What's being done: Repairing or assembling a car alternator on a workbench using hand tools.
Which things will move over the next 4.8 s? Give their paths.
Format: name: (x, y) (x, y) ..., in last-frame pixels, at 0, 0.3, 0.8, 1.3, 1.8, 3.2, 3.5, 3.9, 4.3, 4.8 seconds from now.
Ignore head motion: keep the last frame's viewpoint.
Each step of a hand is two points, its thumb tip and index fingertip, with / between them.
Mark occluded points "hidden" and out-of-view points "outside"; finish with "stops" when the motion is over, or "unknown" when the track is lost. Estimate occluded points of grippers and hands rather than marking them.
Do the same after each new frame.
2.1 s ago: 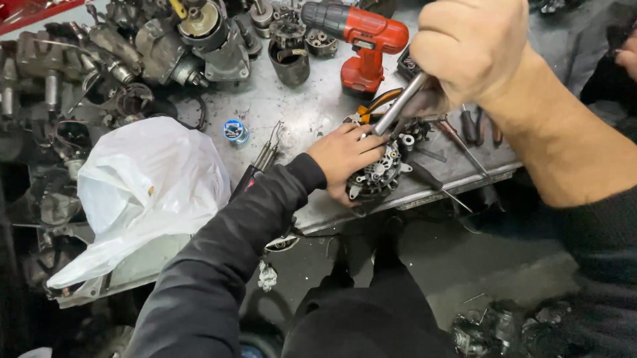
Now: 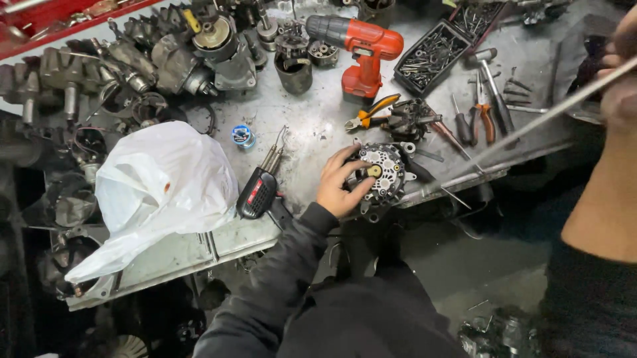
car alternator: (378, 177) (378, 179) (374, 183) (380, 190) (382, 180) (384, 167) (381, 166) (385, 179) (382, 185) (381, 175)
T-handle socket wrench: (547, 116) (431, 221) (390, 231) (519, 171) (490, 168) (465, 130) (465, 132) (488, 156) (497, 173) (472, 120)
left hand: (373, 184)/(368, 164) (372, 184)/(368, 169) (369, 187)/(365, 173) (367, 218)/(379, 153) (367, 218)/(378, 150) (386, 206)/(363, 149) (388, 197)/(355, 145) (368, 208)/(374, 148) (360, 213)/(374, 155) (388, 211)/(362, 156)
right hand: (589, 65)/(587, 70) (434, 142)/(420, 147) (408, 149)/(400, 146) (538, 120)/(560, 136) (492, 131)/(535, 136) (449, 107)/(505, 93) (482, 63)/(496, 68) (515, 156)/(474, 122) (523, 228)/(492, 146) (494, 110)/(533, 87)

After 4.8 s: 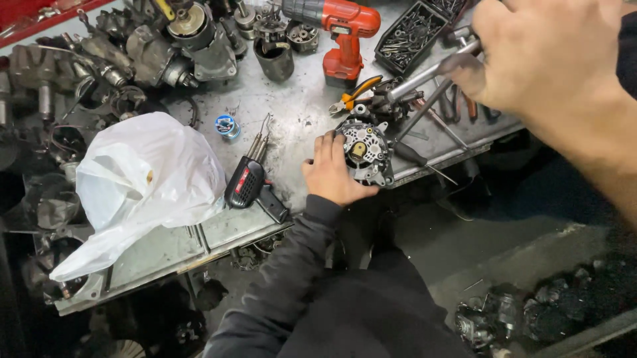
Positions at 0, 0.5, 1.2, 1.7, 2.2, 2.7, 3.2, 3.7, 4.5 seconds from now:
car alternator: (364, 154) (357, 159) (375, 164) (377, 159) (368, 163) (368, 159) (368, 161) (372, 158) (367, 170)
T-handle socket wrench: (443, 85) (417, 96) (391, 61) (356, 86) (473, 122) (456, 117) (424, 108) (478, 84) (494, 117)
left hand: (374, 190)/(344, 136) (305, 182)/(357, 123) (337, 199)/(378, 135) (380, 201)/(359, 127) (337, 189)/(376, 131) (332, 189)/(374, 129) (361, 204)/(356, 133) (350, 196)/(361, 126) (328, 201)/(389, 144)
right hand: (464, 72)/(501, 45) (414, 106)/(422, 62) (390, 64)/(421, 34) (315, 40)/(354, 18) (464, 102)/(537, 63) (433, 127)/(490, 82) (389, 110)/(462, 82) (439, 33)/outside (490, 114)/(490, 81)

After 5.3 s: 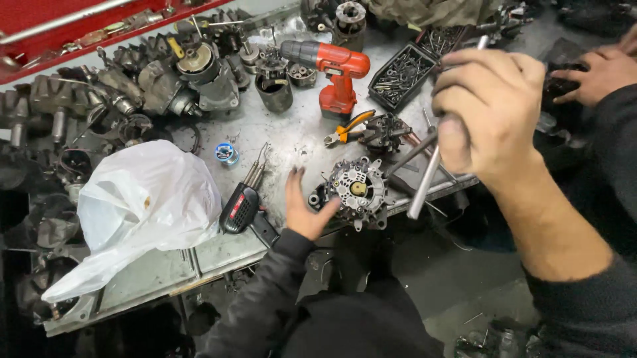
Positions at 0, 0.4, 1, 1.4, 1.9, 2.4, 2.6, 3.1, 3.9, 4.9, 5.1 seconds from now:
car alternator: (356, 193) (350, 194) (289, 182) (291, 178) (296, 176) (303, 185) (302, 185) (299, 179) (294, 182) (304, 186) (301, 188)
T-handle socket wrench: (430, 142) (432, 151) (337, 139) (342, 124) (344, 109) (423, 143) (400, 141) (338, 191) (327, 148) (361, 175) (321, 201)
left hand: (339, 204)/(308, 171) (311, 186)/(316, 184) (279, 191)/(261, 183) (310, 219)/(312, 149) (315, 219)/(314, 150) (323, 221)/(314, 152) (329, 218)/(311, 151) (329, 216)/(311, 149) (342, 213)/(306, 151) (308, 229)/(333, 169) (310, 232)/(330, 170)
right hand: (434, 110)/(443, 102) (419, 176)/(434, 133) (326, 156)/(329, 114) (328, 144)/(358, 95) (334, 104)/(381, 67) (424, 144)/(452, 105) (391, 138)/(431, 101) (319, 211)/(347, 161) (303, 168)/(365, 140) (331, 204)/(376, 156) (293, 228)/(342, 180)

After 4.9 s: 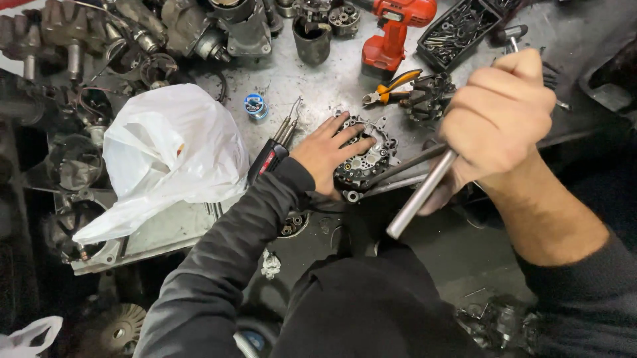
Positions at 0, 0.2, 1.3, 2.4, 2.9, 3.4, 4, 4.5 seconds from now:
car alternator: (363, 158) (358, 159) (341, 171) (369, 151) (358, 148) (365, 163) (365, 154) (374, 151)
T-handle socket wrench: (440, 152) (392, 177) (443, 126) (460, 160) (468, 137) (424, 181) (478, 161) (431, 106)
left hand: (338, 201)/(374, 140) (339, 204)/(369, 141) (374, 194)/(354, 129) (354, 190)/(369, 138) (377, 184)/(358, 133) (338, 198)/(359, 131) (355, 198)/(351, 134) (369, 199)/(346, 143)
right hand: (401, 181)/(460, 132) (355, 204)/(420, 156) (425, 142)/(485, 94) (431, 180)/(479, 134) (434, 177)/(498, 114) (421, 134)/(438, 131) (444, 172)/(498, 145) (400, 115)/(485, 92)

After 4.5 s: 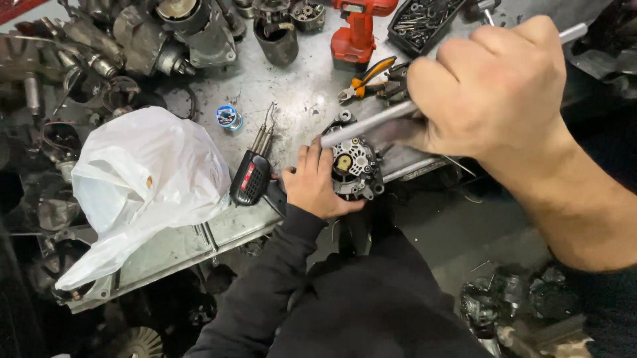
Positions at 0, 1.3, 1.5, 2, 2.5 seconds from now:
T-handle socket wrench: (400, 113) (424, 138) (429, 117) (412, 100) (552, 31)
left hand: (358, 199)/(326, 146) (333, 205)/(327, 139) (343, 202)/(326, 138) (366, 198)/(327, 145) (360, 210)/(333, 155)
right hand: (369, 127)/(456, 92) (419, 157)/(435, 120) (428, 112)/(454, 89) (453, 36)/(447, 33) outside

